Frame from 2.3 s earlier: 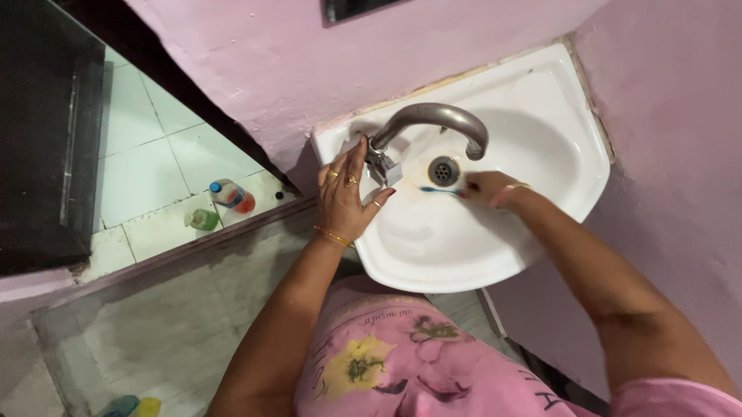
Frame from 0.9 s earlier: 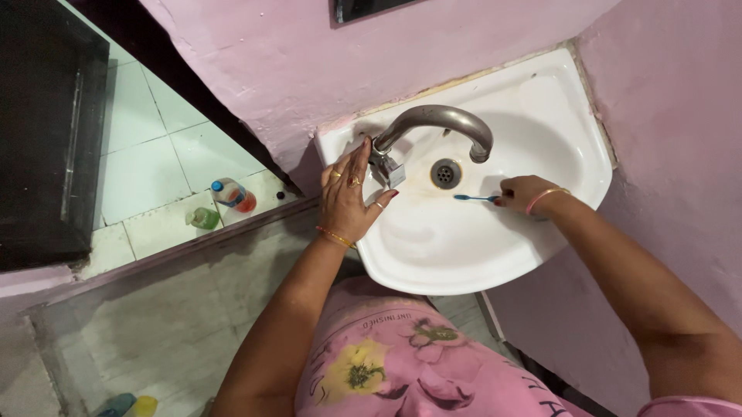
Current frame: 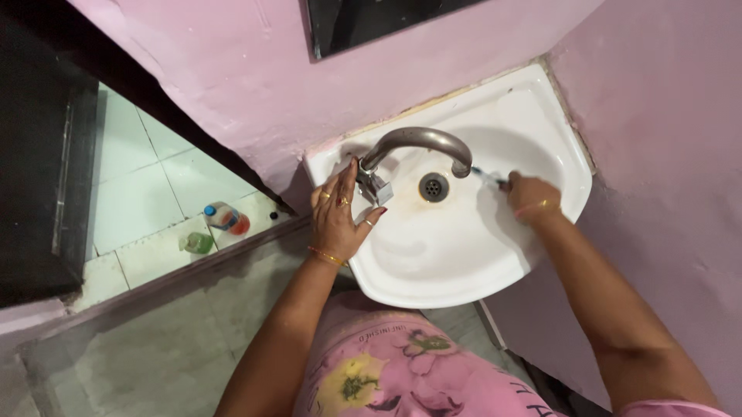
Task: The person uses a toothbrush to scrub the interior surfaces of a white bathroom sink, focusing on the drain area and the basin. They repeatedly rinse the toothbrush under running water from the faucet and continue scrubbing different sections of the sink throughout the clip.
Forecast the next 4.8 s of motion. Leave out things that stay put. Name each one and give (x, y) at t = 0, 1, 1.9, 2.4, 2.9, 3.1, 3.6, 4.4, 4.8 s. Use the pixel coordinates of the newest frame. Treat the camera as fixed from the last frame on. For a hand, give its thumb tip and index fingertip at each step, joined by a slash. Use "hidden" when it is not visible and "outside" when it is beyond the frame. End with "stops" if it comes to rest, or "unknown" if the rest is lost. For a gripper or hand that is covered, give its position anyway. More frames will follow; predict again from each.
blue and white toothbrush: (497, 181) (519, 132) (528, 112) (506, 124) (449, 149) (490, 132) (455, 156) (487, 140) (482, 138)
left hand: (383, 213)/(351, 160) (384, 212)/(352, 164) (384, 211)/(353, 162) (386, 209)/(352, 160) (383, 210)/(350, 161) (381, 207)/(350, 157) (383, 210)/(351, 157) (389, 245)/(373, 203) (386, 242)/(365, 197)
right hand: (497, 186)/(506, 187) (514, 142)/(514, 147) (528, 122)/(528, 132) (507, 132)/(506, 142) (464, 157)/(466, 160) (492, 141)/(494, 150) (460, 159)/(466, 161) (481, 175)/(488, 170) (482, 148)/(478, 158)

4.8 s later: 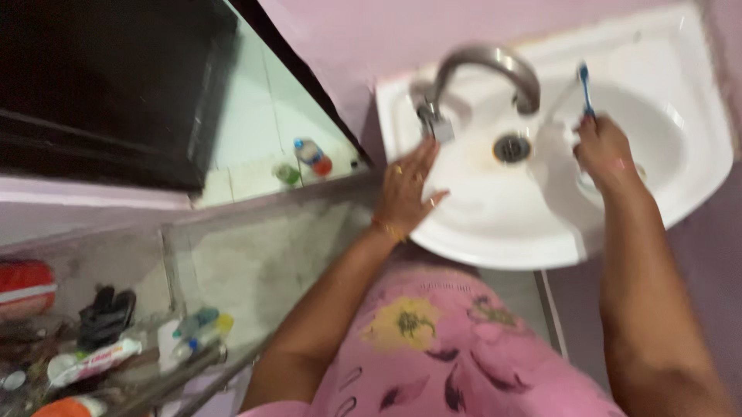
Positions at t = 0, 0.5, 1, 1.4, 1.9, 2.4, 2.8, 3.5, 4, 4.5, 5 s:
blue and white toothbrush: (588, 107) (525, 119) (474, 130) (487, 117) (484, 128) (477, 129) (536, 132) (662, 232) (602, 239) (428, 237) (445, 226)
left hand: (447, 195)/(436, 141) (446, 198)/(434, 144) (445, 190)/(437, 141) (441, 190)/(436, 145) (439, 191)/(435, 148) (435, 193)/(429, 151) (441, 211)/(434, 174) (448, 184)/(449, 148) (453, 179)/(452, 142) (374, 164)/(384, 135) (392, 199)/(382, 166)
right hand: (585, 118)/(576, 130) (541, 122)/(538, 136) (485, 142)/(491, 149) (487, 126)/(488, 123) (491, 132)/(494, 137) (478, 138)/(483, 146) (538, 138)/(533, 150) (663, 248)/(651, 267) (602, 252)/(600, 268) (429, 246)/(442, 254) (449, 240)/(456, 231)

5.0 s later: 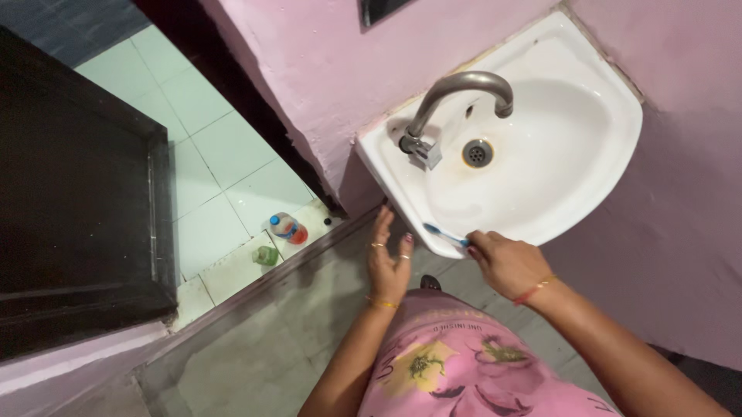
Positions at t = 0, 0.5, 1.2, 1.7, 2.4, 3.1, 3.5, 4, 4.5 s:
blue and white toothbrush: (460, 241) (461, 231) (469, 232) (465, 216) (523, 168) (471, 180) (482, 171) (470, 176) (477, 189)
left hand: (406, 235)/(386, 209) (440, 251)/(430, 219) (449, 246)/(444, 218) (452, 246)/(447, 217) stops
right hand: (470, 251)/(470, 242) (467, 236)/(471, 235) (506, 249)/(474, 228) (486, 234)/(472, 208) (536, 167)/(517, 165) (474, 183)/(472, 178) (482, 174)/(486, 172) (477, 179)/(480, 179) (487, 187)/(492, 186)

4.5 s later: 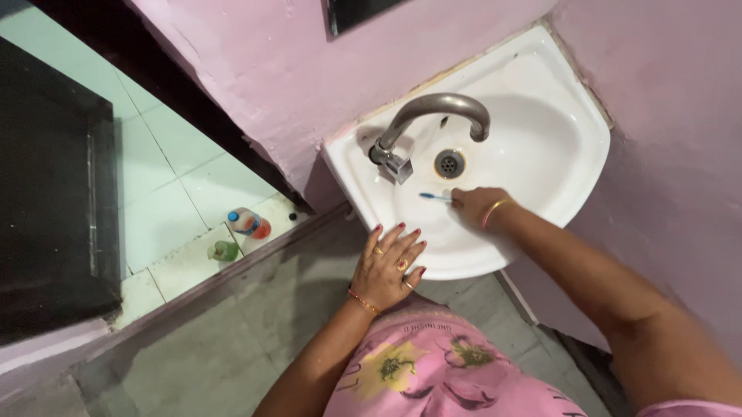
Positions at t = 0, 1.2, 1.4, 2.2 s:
blue and white toothbrush: (451, 200) (493, 151) (452, 171) (480, 111)
right hand: (461, 200)/(466, 197) (495, 159)/(496, 158) (465, 175)/(465, 169) (484, 144)/(482, 133)

